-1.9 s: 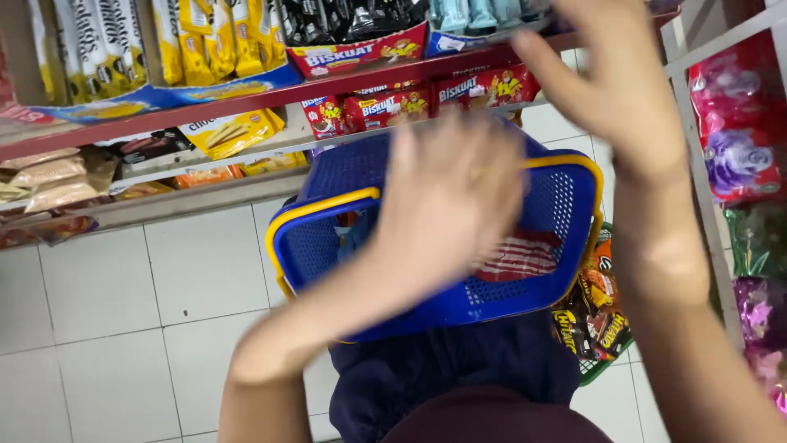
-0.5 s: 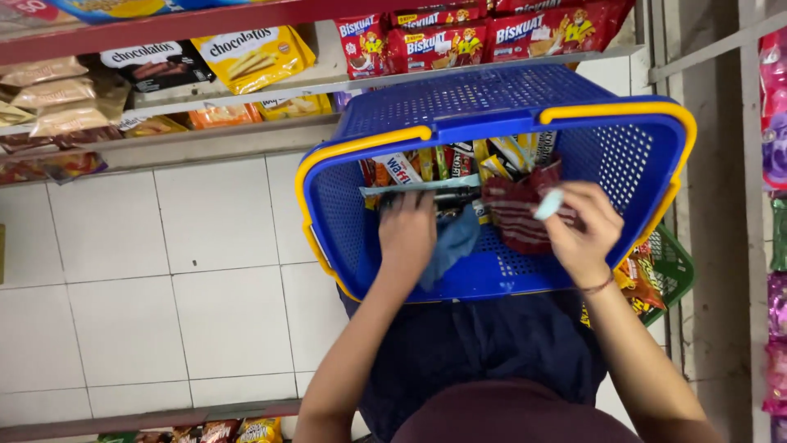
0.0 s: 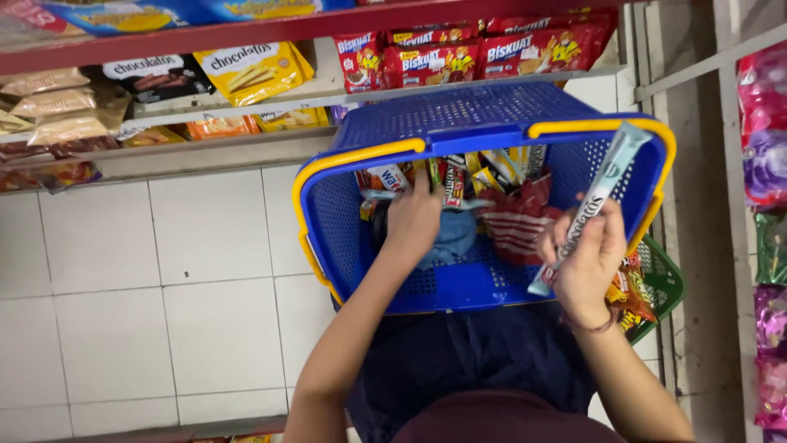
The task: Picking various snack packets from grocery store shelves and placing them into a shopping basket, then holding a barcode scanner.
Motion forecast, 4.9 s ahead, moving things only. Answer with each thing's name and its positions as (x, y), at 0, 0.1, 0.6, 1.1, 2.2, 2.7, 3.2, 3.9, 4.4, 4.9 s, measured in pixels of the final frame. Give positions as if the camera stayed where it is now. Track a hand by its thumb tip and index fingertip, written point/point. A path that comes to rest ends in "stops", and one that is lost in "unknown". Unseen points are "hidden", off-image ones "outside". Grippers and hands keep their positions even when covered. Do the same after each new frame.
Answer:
light blue Chocolatos wafer stick: (590, 209) (588, 218) (602, 197) (529, 267) outside hidden hidden hidden hidden hidden
light blue Chocolatos wafer stick: (393, 193) (436, 218) (465, 303) (474, 244) outside outside hidden hidden hidden hidden
light blue Chocolatos wafer stick: hidden hidden hidden hidden hidden hidden hidden hidden (504, 169) (519, 228)
left hand: (431, 208)/(438, 197) (445, 251)/(464, 235) (328, 333)/(424, 350) (449, 257)/(459, 195) outside outside (644, 17)/outside (459, 186)/(466, 172) (467, 176)/(470, 169) (507, 275)/(512, 226)
right hand: (600, 216)/(579, 202) (600, 221)/(568, 208) (591, 219)/(567, 204) (513, 327)/(499, 294) outside unknown

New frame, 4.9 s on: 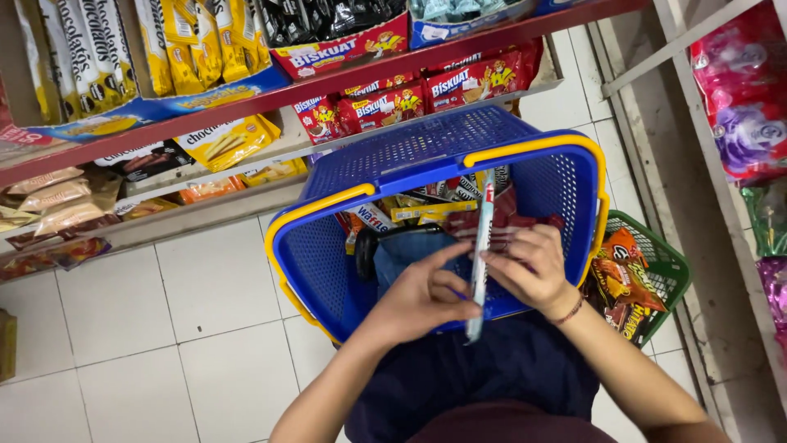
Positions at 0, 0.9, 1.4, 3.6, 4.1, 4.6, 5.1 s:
light blue Chocolatos wafer stick: (481, 256) (560, 229) (573, 223) outside outside hidden hidden
red striped cloth: (507, 226) (507, 226) (507, 226) (507, 226) (507, 226) (507, 226) (473, 243)
left hand: (473, 305)/(476, 254) (465, 195)/(466, 186) (470, 203)/(471, 195) unknown
right hand: (484, 259)/(487, 252) (557, 254)/(535, 241) (559, 256)/(542, 233) outside outside unknown

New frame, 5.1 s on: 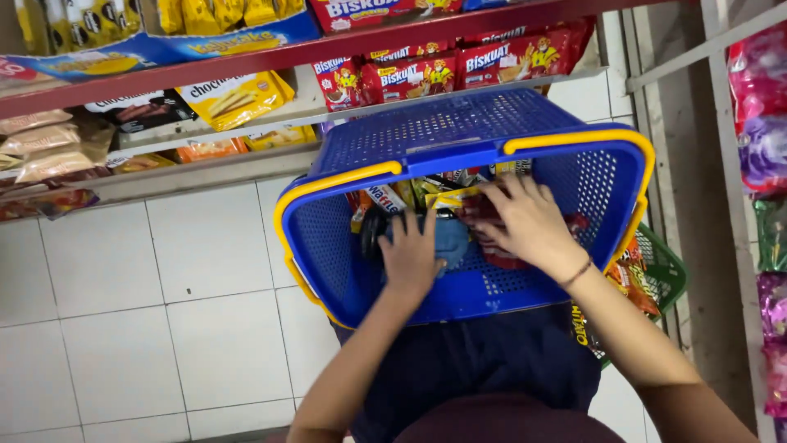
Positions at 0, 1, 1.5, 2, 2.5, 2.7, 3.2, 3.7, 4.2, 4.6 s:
yellow Chocolatos wafer stick: hidden (456, 185) (456, 185) (487, 209) (504, 221) (489, 231) outside outside outside outside
yellow Chocolatos wafer stick: hidden hidden hidden hidden (410, 202) (347, 173) outside outside outside outside
blue cloth: (440, 242) (397, 191) (377, 198) (375, 214) stops
red striped cloth: (502, 234) (399, 272) (418, 269) stops
left hand: (441, 262)/(432, 201) (374, 203)/(380, 179) (395, 220)/(385, 200) (461, 242)/(442, 203) (422, 246)/(430, 238) (353, 229)/(356, 200) outside outside outside outside
right hand: (480, 229)/(483, 190) (412, 276)/(390, 249) (463, 215)/(455, 185) (484, 217)/(476, 208) (554, 173)/(516, 177) (543, 193)/(507, 175) (336, 52)/(288, 32) outside outside outside

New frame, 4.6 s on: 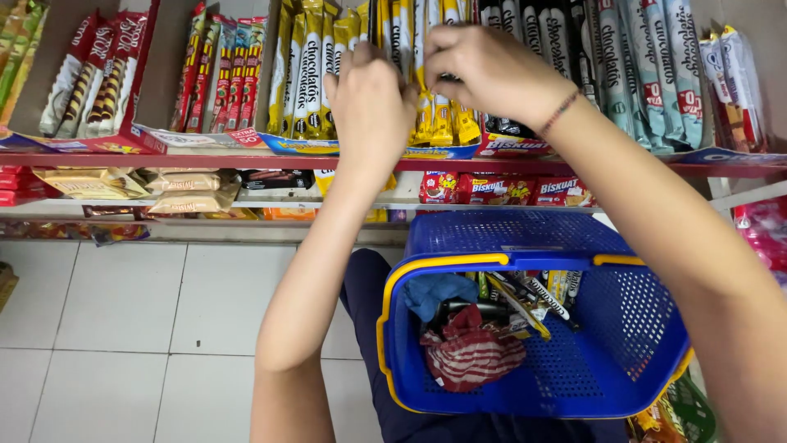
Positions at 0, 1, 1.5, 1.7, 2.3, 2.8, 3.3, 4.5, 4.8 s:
yellow Chocolatos wafer stick: (457, 86) (452, 63) (463, 71) hidden hidden hidden hidden hidden hidden
yellow Chocolatos wafer stick: (403, 52) (410, 54) (423, 68) hidden hidden hidden hidden hidden hidden
left hand: (409, 92)/(397, 90) (412, 111)/(409, 98) (419, 119)/(426, 99) (421, 129)/(423, 116) (520, 332)/(515, 306) (529, 318)/(514, 297) (545, 288)/(540, 287) (551, 248)/(551, 245) (567, 256)/(564, 250)
right hand: (440, 91)/(439, 83) (450, 134)/(450, 118) (443, 142)/(451, 134) (446, 137)/(444, 123) (607, 320)/(597, 320) (538, 299)/(542, 276) (543, 305)/(540, 297) (543, 313)/(548, 294) (557, 275)/(569, 257)

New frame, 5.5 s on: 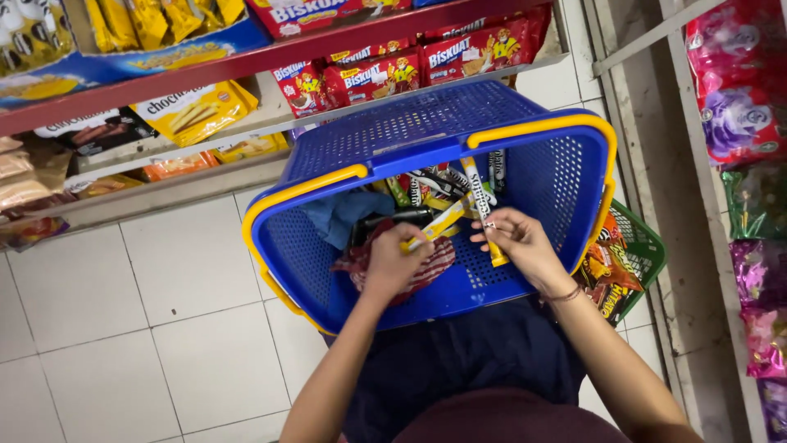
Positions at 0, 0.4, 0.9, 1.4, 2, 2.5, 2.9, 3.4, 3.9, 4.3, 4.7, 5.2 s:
yellow Chocolatos wafer stick: (481, 209) (486, 218) (455, 229) outside outside outside outside hidden hidden hidden hidden hidden
yellow Chocolatos wafer stick: (437, 225) (442, 228) (430, 277) (111, 10) outside outside outside hidden hidden hidden hidden hidden
dark yellow and white Chocolatos wafer stick: hidden (482, 228) (482, 228) (482, 228) (482, 228) (482, 228) (482, 228) (462, 210) (448, 197) (467, 198) (427, 238) (420, 249)
blue cloth: (344, 214) (344, 214) (344, 214) (344, 214) (344, 214) (344, 214) (344, 214) (359, 209) (355, 212) (363, 230) (290, 237) (327, 196)
red striped cloth: (400, 262) (400, 262) (400, 262) (400, 262) (400, 262) (400, 262) (400, 262) (400, 262) (408, 257) (416, 263) (378, 220) (402, 170)
left hand: (430, 246)/(422, 235) (407, 254)/(417, 242) (426, 315)/(430, 295) (161, 87)/(88, 12) outside outside (171, 46)/(129, 2) (396, 257)/(374, 225) (368, 248)/(354, 244) (396, 305)/(369, 259) (348, 276)/(303, 264) (348, 205)/(334, 191)
right hand: (488, 232)/(482, 221) (489, 249)/(479, 234) (464, 278)/(448, 253) (245, 30)/outside outside (219, 2)/outside (249, 68)/(231, 18) (413, 202)/(400, 181) (442, 204)/(450, 189) (480, 215)/(468, 197) (464, 234)/(453, 222) (457, 247)/(460, 241)

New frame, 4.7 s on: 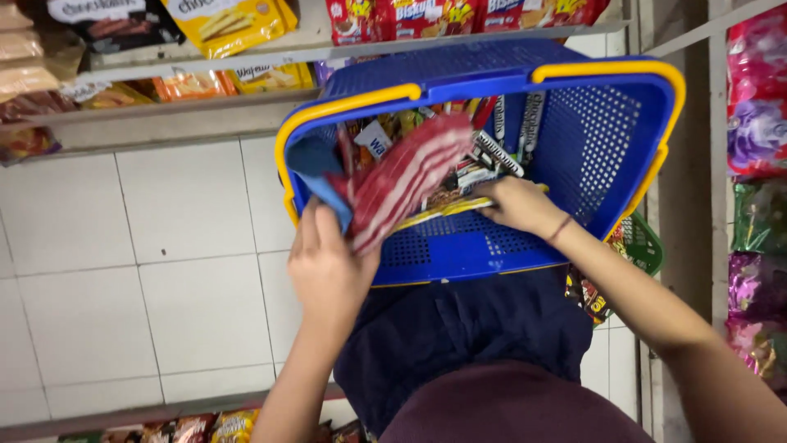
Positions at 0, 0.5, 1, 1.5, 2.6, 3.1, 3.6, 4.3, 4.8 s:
dark yellow and white Chocolatos wafer stick: (440, 210) (431, 222) (472, 237) (430, 249) outside hidden hidden hidden hidden
dark yellow and white Chocolatos wafer stick: hidden (471, 221) (504, 226) (475, 244) outside hidden hidden hidden hidden
blue cloth: (320, 175) (352, 147) (367, 151) (367, 151) (367, 151) (367, 151) (367, 151) (353, 138) (372, 165)
red striped cloth: (403, 178) (423, 139) (433, 164) (433, 164) (433, 164) (433, 164) (433, 164) (433, 164) (440, 201)
left hand: (376, 225)/(333, 203) (374, 158)/(362, 141) (412, 217)/(405, 187) (407, 229)/(385, 228) outside unknown
right hand: (482, 210)/(473, 196) (473, 223)/(476, 218) (505, 244)/(509, 241) (471, 274)/(462, 273) outside unknown

